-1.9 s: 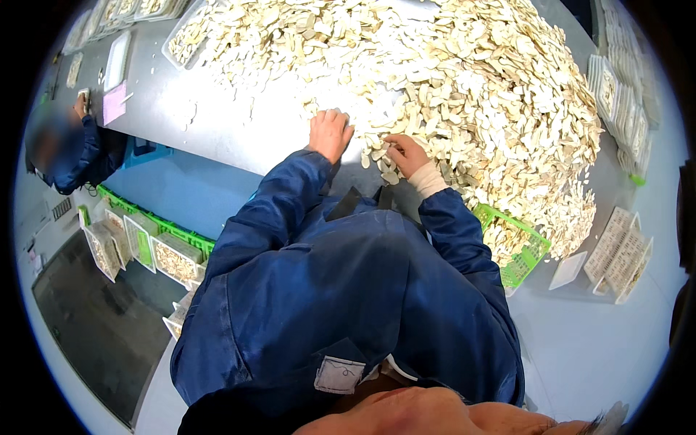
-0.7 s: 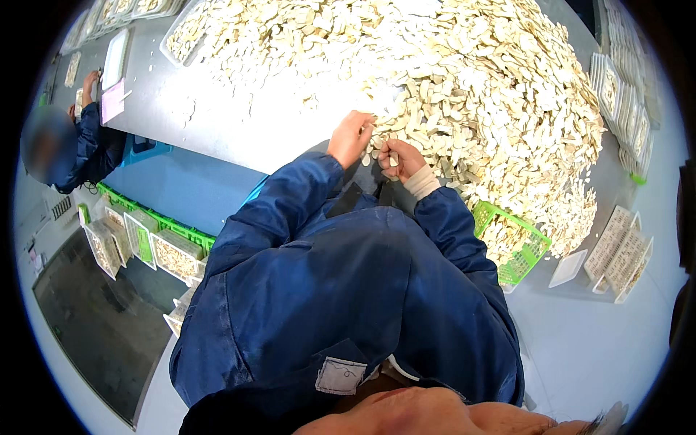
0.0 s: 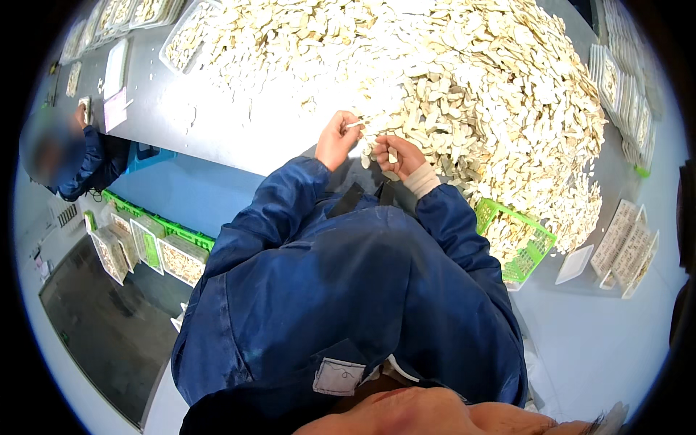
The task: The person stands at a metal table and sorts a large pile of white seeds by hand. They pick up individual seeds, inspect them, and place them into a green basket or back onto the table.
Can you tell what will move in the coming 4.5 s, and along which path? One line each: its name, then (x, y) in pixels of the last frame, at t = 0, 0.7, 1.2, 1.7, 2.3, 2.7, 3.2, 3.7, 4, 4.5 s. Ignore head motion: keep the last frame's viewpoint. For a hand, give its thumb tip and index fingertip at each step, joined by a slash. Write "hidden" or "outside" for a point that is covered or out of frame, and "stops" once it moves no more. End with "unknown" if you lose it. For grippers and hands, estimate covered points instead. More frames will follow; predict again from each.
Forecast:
handful of white seed slices: (393, 156) (394, 148) (391, 157) (387, 160) (385, 160) (380, 154) (390, 159) (393, 160) (394, 163) (407, 168)
left hand: (359, 127)/(357, 122) (331, 134)/(329, 125) (309, 114)/(295, 103) (298, 124)/(295, 122) (314, 119)/(304, 118) (350, 143)/(343, 132) (289, 98)/(281, 94) (319, 139)/(322, 132) (297, 92)/(289, 76) (337, 90)/(344, 77)
right hand: (392, 138)/(381, 142) (398, 133)/(389, 138) (395, 139)/(387, 145) (388, 141)/(379, 148) (386, 142)/(376, 148) (385, 135)/(369, 143) (389, 140)/(381, 148) (392, 142)/(384, 148) (394, 144)/(385, 149) (407, 151)/(398, 155)

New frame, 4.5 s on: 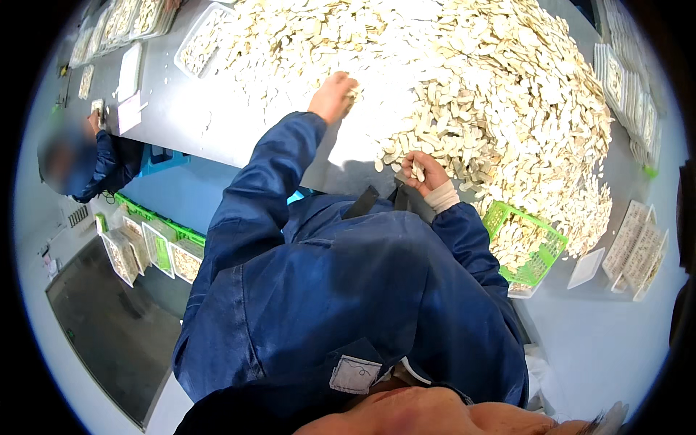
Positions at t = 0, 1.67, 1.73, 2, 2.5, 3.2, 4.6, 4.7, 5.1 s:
handful of white seed slices: (419, 171) (449, 180) (446, 179) (442, 179) (438, 179) (413, 168) (438, 183) (441, 187) (425, 183)
left hand: (348, 95)/(354, 83) (322, 115)/(327, 105) (333, 108)/(338, 97) (361, 107)/(364, 100) (348, 109)/(347, 105) (386, 132)/(387, 122) (351, 108)/(353, 100) (332, 98)/(331, 91) (334, 96)/(335, 85)
right hand: (418, 154)/(409, 158) (453, 162)/(446, 164) (450, 161)/(443, 164) (446, 161)/(439, 165) (442, 160)/(434, 163) (421, 150)/(407, 157) (445, 168)/(437, 172) (448, 172)/(441, 175) (422, 168)/(418, 162)

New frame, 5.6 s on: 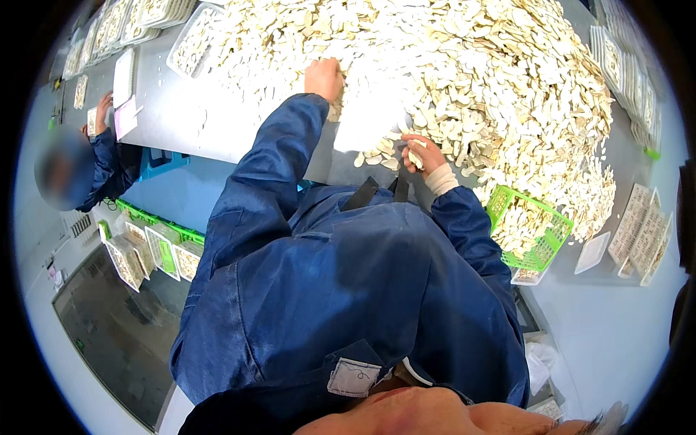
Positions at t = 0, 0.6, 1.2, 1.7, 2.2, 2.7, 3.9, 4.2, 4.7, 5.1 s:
handful of white seed slices: (416, 159) (427, 170) (426, 169) (424, 165) (415, 159) (417, 160) (404, 156) (403, 154) (415, 157) (419, 161)
left hand: (335, 72)/(335, 70) (377, 167)/(386, 161) (360, 98)/(363, 93) (367, 98)/(369, 94) (335, 99)/(335, 92) (327, 90)/(325, 90) (381, 139)/(375, 135) (386, 143)/(383, 136) (355, 133)/(358, 127) (325, 141)/(327, 132)
right hand: (410, 142)/(402, 139) (426, 153)/(419, 151) (426, 152)/(418, 150) (423, 150)/(415, 148) (415, 139)/(406, 145) (418, 141)/(409, 148) (407, 137)/(389, 141) (407, 134)/(391, 141) (420, 137)/(407, 146) (425, 143)/(412, 150)

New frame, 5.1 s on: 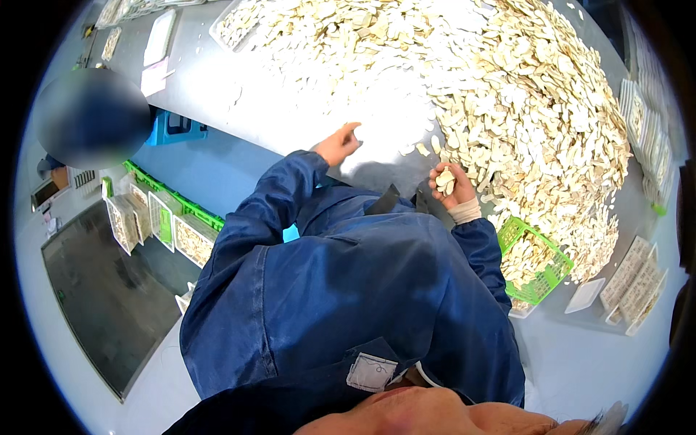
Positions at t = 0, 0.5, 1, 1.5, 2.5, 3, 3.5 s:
handful of white seed slices: (445, 181) (444, 180) (443, 181) (415, 169) (439, 183) (449, 186) (445, 175)
left hand: (356, 143)/(359, 134) (327, 111)/(316, 105) (315, 103)/(315, 104) (376, 144)/(381, 145) (396, 54)/(402, 47) (416, 57)/(417, 55) (396, 63)/(397, 56)
right hand: (454, 164)/(441, 169) (453, 164)/(440, 169) (452, 164)/(439, 170) (428, 150)/(407, 152) (446, 165)/(430, 169) (458, 169)/(441, 170) (454, 155)/(442, 159)

